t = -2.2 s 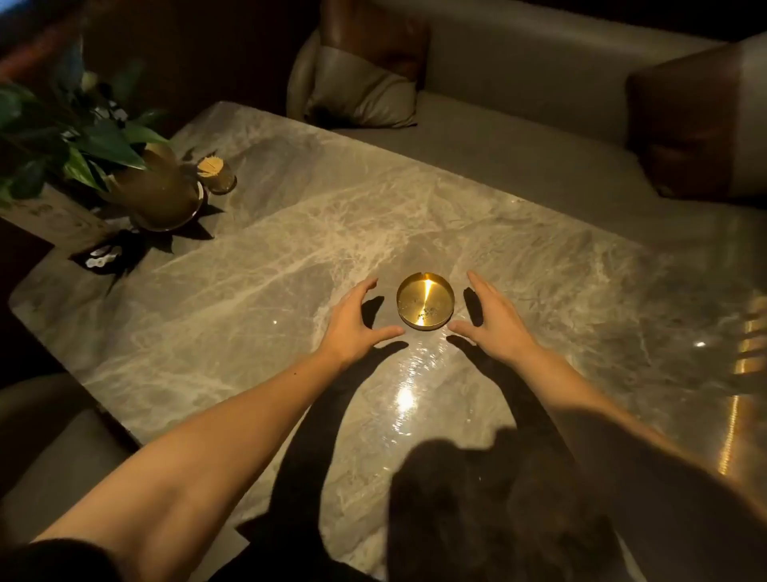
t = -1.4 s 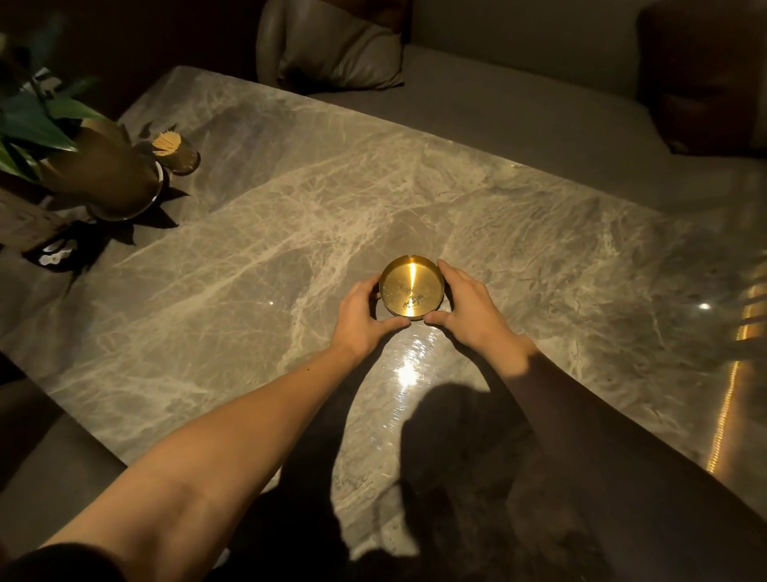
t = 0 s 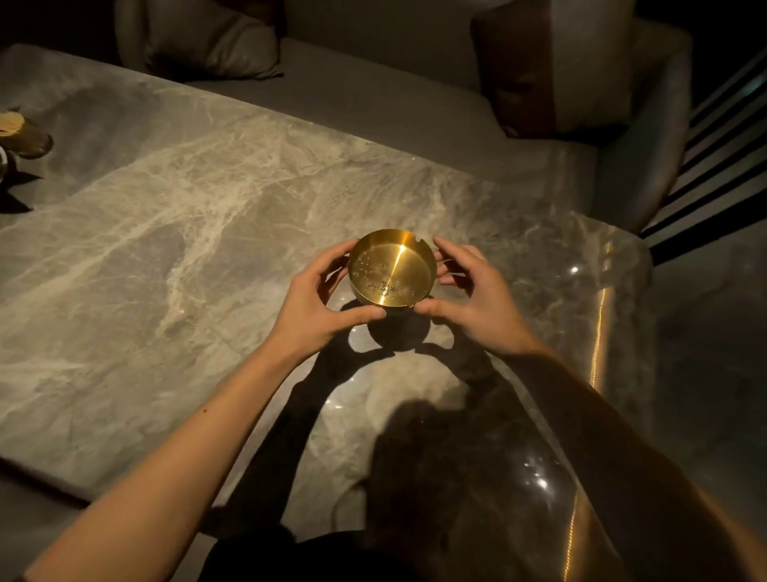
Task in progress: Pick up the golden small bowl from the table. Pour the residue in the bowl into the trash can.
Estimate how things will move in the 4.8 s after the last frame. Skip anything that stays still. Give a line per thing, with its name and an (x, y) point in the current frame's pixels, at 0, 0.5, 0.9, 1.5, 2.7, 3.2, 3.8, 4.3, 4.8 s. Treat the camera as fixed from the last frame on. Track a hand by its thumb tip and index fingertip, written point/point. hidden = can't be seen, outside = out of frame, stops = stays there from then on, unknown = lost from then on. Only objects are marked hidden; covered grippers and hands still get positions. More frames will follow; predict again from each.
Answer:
small golden metal bowl: (392, 269) (460, 315) (452, 300) (535, 327) (766, 427) (752, 456) (652, 446) (589, 444) (571, 438)
left hand: (385, 317)/(361, 246) (453, 374)/(424, 286) (433, 356)/(416, 264) (535, 384)/(506, 295) outside/(736, 399) (755, 488)/(711, 425) (663, 465)/(658, 440) (597, 450)/(578, 440) (572, 435)/(570, 432)
right hand: (413, 308)/(430, 239) (484, 364)/(491, 277) (472, 352)/(491, 273) (557, 380)/(577, 306) outside outside (663, 465)/(654, 445) (603, 453)/(594, 444) (580, 443)/(580, 441)

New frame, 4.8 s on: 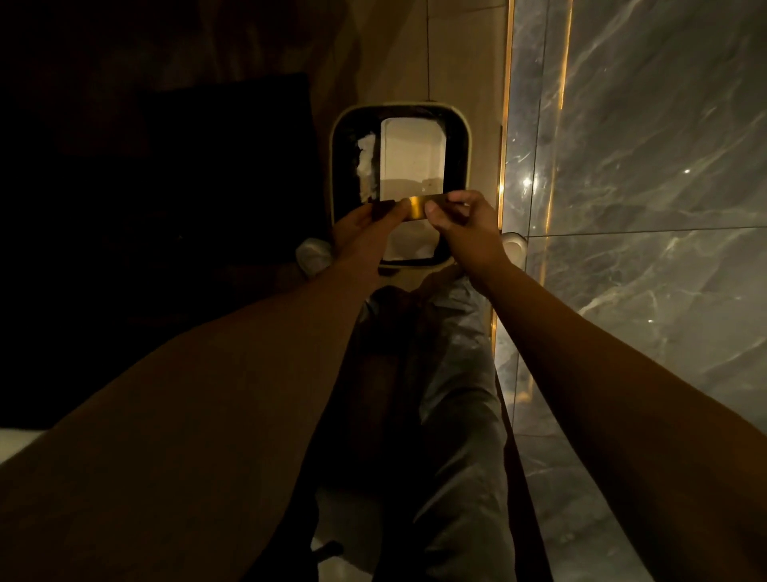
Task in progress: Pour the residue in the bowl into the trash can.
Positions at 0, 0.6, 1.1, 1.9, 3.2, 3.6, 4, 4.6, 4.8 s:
small golden metal bowl: (412, 209) (410, 196) (407, 195) (417, 192) (411, 182) (408, 195) (410, 191) (413, 197) (408, 189)
left hand: (408, 205)/(400, 202) (390, 178)/(389, 197) (409, 218)/(381, 180) (431, 226)/(390, 159) (433, 220)/(409, 164) (432, 228)/(410, 177) (433, 232)/(410, 183) (431, 229)/(408, 177) (428, 227)/(405, 170)
right hand: (431, 212)/(447, 203) (426, 208)/(433, 186) (430, 205)/(433, 185) (442, 194)/(440, 175) (416, 190)/(416, 148) (414, 198)/(410, 155) (413, 196)/(410, 156) (413, 207)/(409, 167) (414, 199)/(413, 154)

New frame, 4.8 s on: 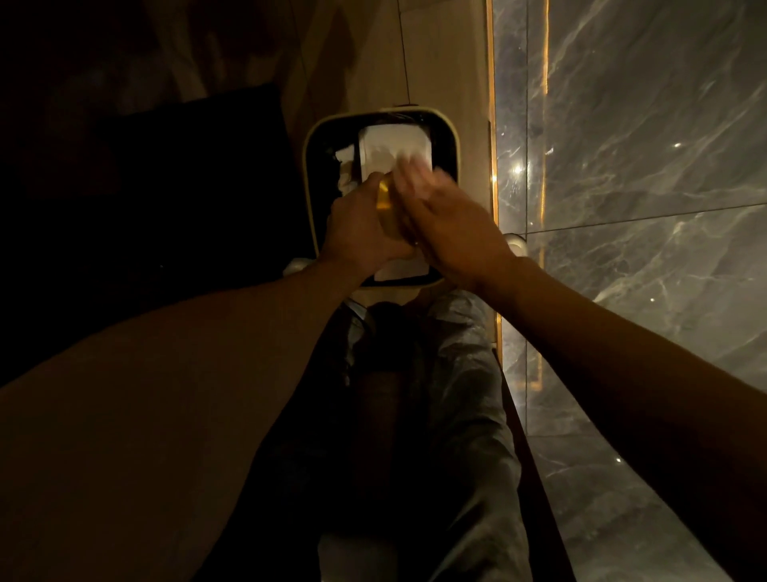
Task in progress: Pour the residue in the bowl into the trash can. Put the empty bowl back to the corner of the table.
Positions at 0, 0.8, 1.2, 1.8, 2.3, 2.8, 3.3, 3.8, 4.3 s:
small golden metal bowl: (394, 206) (400, 204) (409, 200) (427, 205) (467, 194) hidden hidden hidden hidden
left hand: (421, 247)/(390, 185) (416, 246)/(383, 175) (420, 243)/(397, 187) (397, 167)/(410, 188) (453, 221)/(434, 145) unknown
right hand: (402, 218)/(397, 168) (424, 193)/(418, 157) (448, 197)/(433, 181) (469, 188)/(461, 173) (544, 174)/(534, 152) unknown

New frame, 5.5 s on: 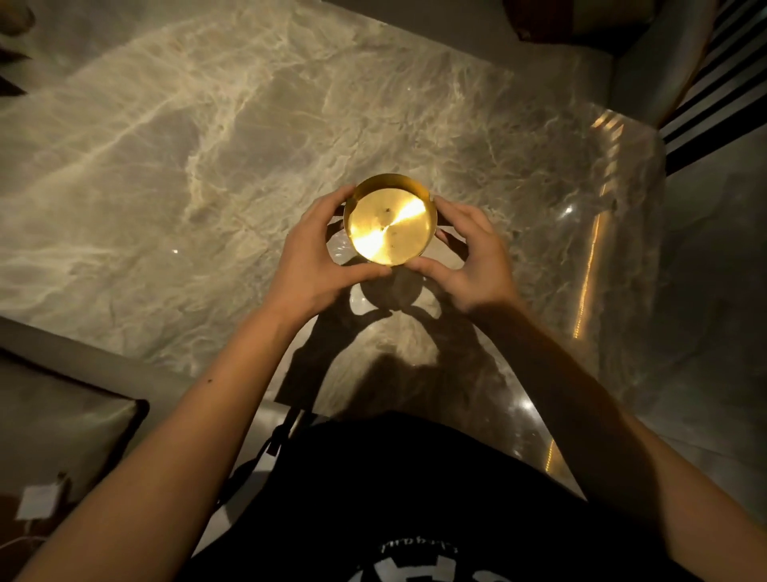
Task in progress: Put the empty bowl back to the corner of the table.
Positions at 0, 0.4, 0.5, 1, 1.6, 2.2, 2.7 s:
small golden metal bowl: (389, 220) (367, 202) (362, 198) (198, 146) outside outside outside
left hand: (391, 268)/(355, 189) (374, 249)/(333, 174) (369, 245)/(326, 171) (193, 191)/(160, 119) outside outside outside
right hand: (407, 261)/(431, 199) (389, 242)/(407, 182) (382, 239)/(401, 179) (213, 185)/(232, 130) outside outside outside

